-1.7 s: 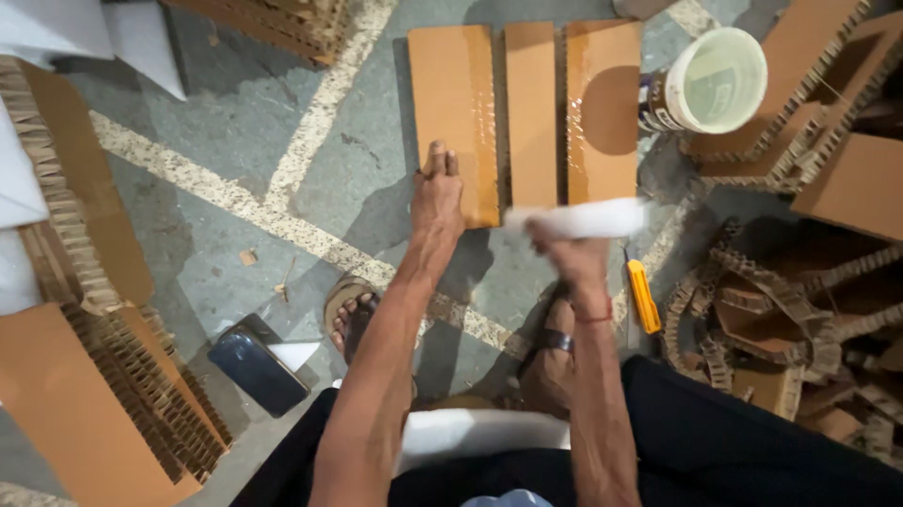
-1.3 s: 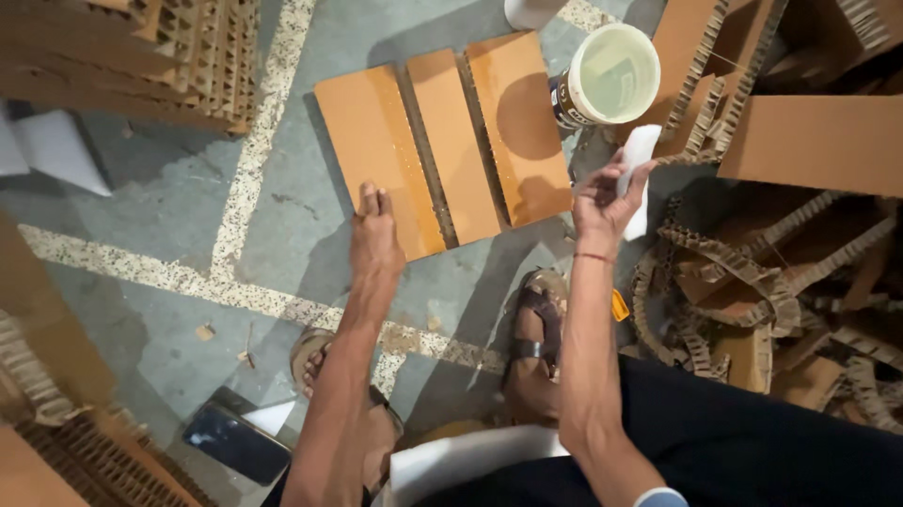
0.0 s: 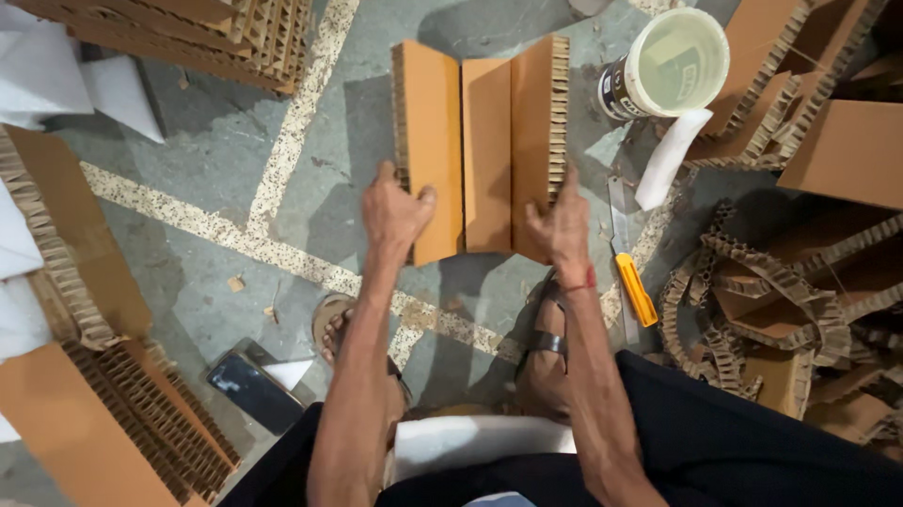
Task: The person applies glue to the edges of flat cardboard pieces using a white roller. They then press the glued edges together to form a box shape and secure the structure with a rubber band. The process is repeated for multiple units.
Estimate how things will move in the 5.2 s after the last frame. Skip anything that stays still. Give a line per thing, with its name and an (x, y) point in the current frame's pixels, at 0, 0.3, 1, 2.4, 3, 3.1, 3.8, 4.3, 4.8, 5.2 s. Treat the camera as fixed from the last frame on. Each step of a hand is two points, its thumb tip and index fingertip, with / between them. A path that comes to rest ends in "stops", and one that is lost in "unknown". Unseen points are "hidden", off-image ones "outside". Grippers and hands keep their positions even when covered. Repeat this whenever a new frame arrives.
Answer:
three-panel honeycomb cardboard piece: (484, 152) (495, 152) (494, 136) (495, 144) stops
left hand: (424, 191)/(403, 179) (461, 190)/(425, 138) (475, 191)/(425, 131) (477, 185)/(429, 129) (474, 188)/(428, 134) (474, 189)/(427, 134) (469, 185)/(457, 116) (475, 166)/(457, 111) (487, 124)/(463, 68) (485, 124)/(465, 67)
right hand: (531, 201)/(568, 158) (518, 210)/(568, 145) (510, 193)/(555, 138) (493, 189)/(556, 140) (485, 189)/(553, 142) (486, 191)/(553, 143) (507, 184)/(546, 130) (504, 138)/(537, 66) (496, 131)/(535, 75) (492, 129)/(533, 74)

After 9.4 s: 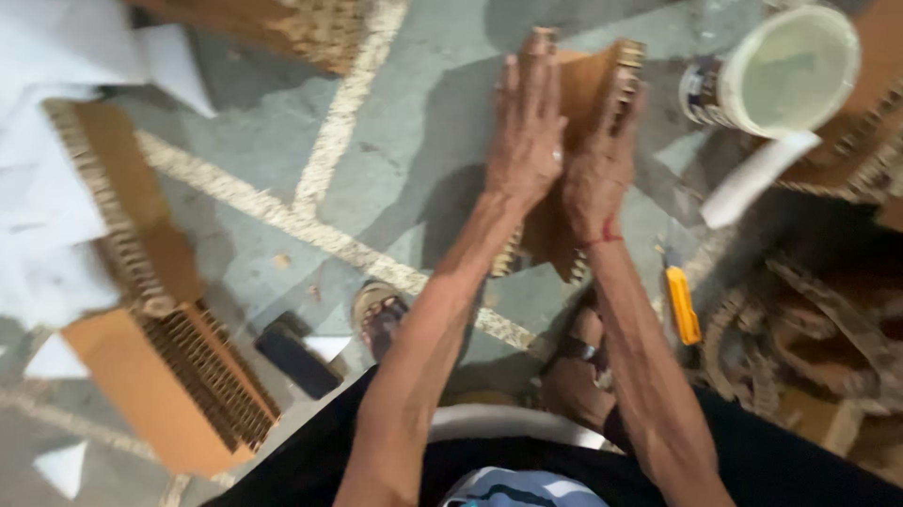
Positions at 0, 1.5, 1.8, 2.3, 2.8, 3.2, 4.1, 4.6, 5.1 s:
right hand: (585, 138)/(629, 87) (586, 139)/(623, 74) (579, 129)/(624, 70) (574, 131)/(625, 76) (571, 129)/(629, 77) (565, 122)/(630, 72) (568, 129)/(632, 77) (567, 170)/(616, 123) (568, 186)/(622, 127)

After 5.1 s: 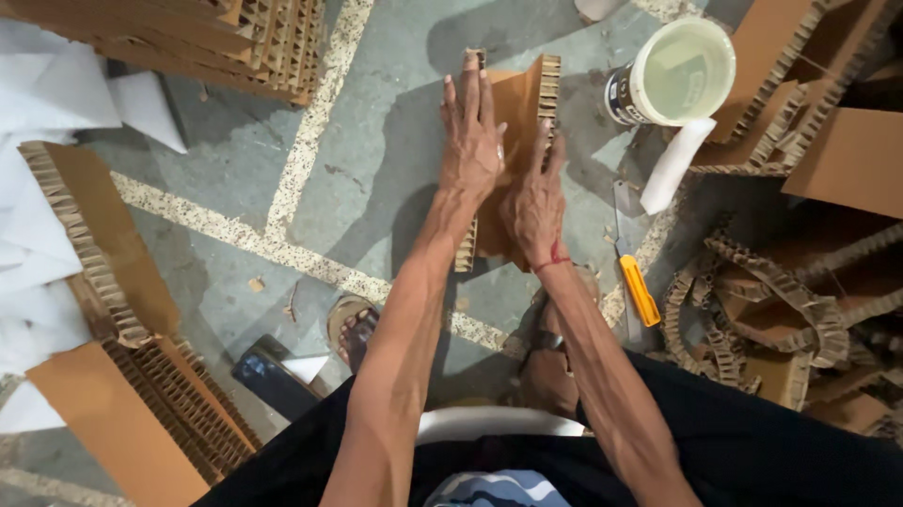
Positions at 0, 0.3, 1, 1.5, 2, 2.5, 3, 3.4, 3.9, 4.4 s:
left hand: (505, 125)/(481, 71) (503, 125)/(480, 70) (499, 123)/(453, 79) (478, 213)/(448, 172) (475, 226)/(446, 170) (483, 211)/(447, 166) (482, 210)/(469, 161) stops
right hand: (518, 185)/(554, 126) (516, 215)/(550, 156) (516, 216)/(549, 155) (498, 210)/(554, 155) (513, 209)/(552, 153) (501, 206)/(552, 154) (508, 203)/(548, 153) (492, 205)/(547, 155) (504, 204)/(544, 158) (502, 207)/(544, 158)

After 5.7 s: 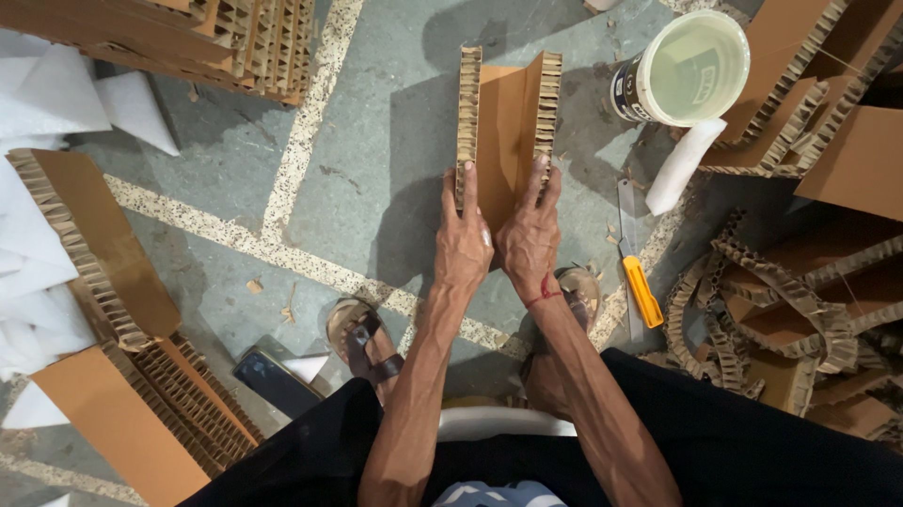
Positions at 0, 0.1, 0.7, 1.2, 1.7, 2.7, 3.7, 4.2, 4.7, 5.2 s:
left hand: (481, 216)/(466, 165) (480, 216)/(466, 164) (481, 217)/(466, 165) (481, 216)/(467, 166) (480, 217)/(466, 166) (480, 216)/(464, 166) (481, 215)/(466, 163) (480, 213)/(466, 161) (481, 210)/(466, 159) (484, 198)/(447, 154)
right hand: (498, 206)/(549, 157) (497, 207)/(549, 158) (494, 207)/(548, 158) (496, 206)/(548, 159) (494, 207)/(548, 159) (500, 208)/(549, 158) (506, 207)/(548, 157) (501, 204)/(548, 155) (495, 204)/(550, 155) (499, 197)/(566, 151)

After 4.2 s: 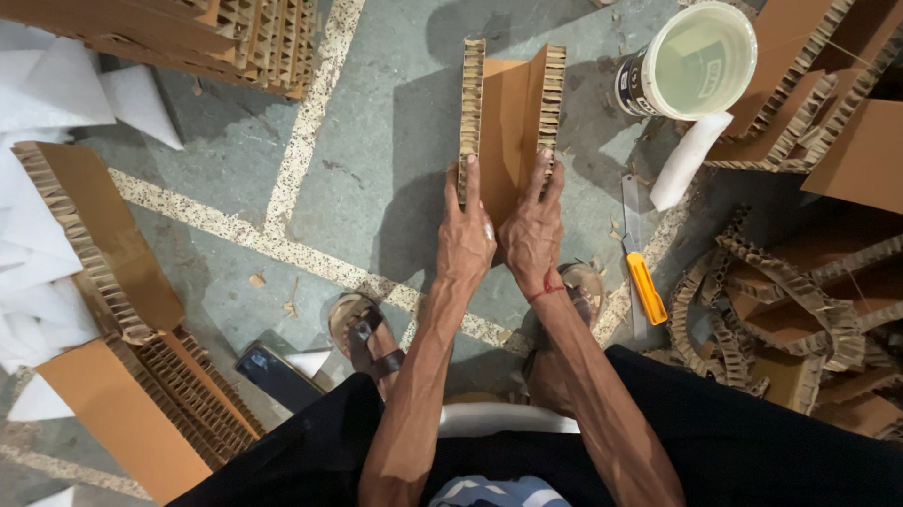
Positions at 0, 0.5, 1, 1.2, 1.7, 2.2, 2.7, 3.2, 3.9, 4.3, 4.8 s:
three-panel honeycomb cardboard piece: (508, 154) (508, 151) (510, 159) (508, 143) (535, 116) (512, 115) (492, 165) (484, 168) (504, 169) (505, 168) (503, 160)
left hand: (483, 210)/(469, 158) (484, 207)/(469, 156) (487, 195)/(450, 150) (486, 190)/(445, 145) (507, 241)/(450, 170) (507, 249)/(427, 173) (517, 239)/(412, 181) (507, 229)/(437, 181) (519, 222)/(426, 170) (517, 225)/(429, 170) (519, 225)/(434, 174)
right hand: (504, 201)/(552, 152) (498, 201)/(554, 152) (502, 195)/(570, 147) (530, 192)/(580, 141) (527, 203)/(574, 164) (516, 210)/(545, 191) (494, 228)/(499, 219) (568, 192)/(569, 178) outside outside unknown

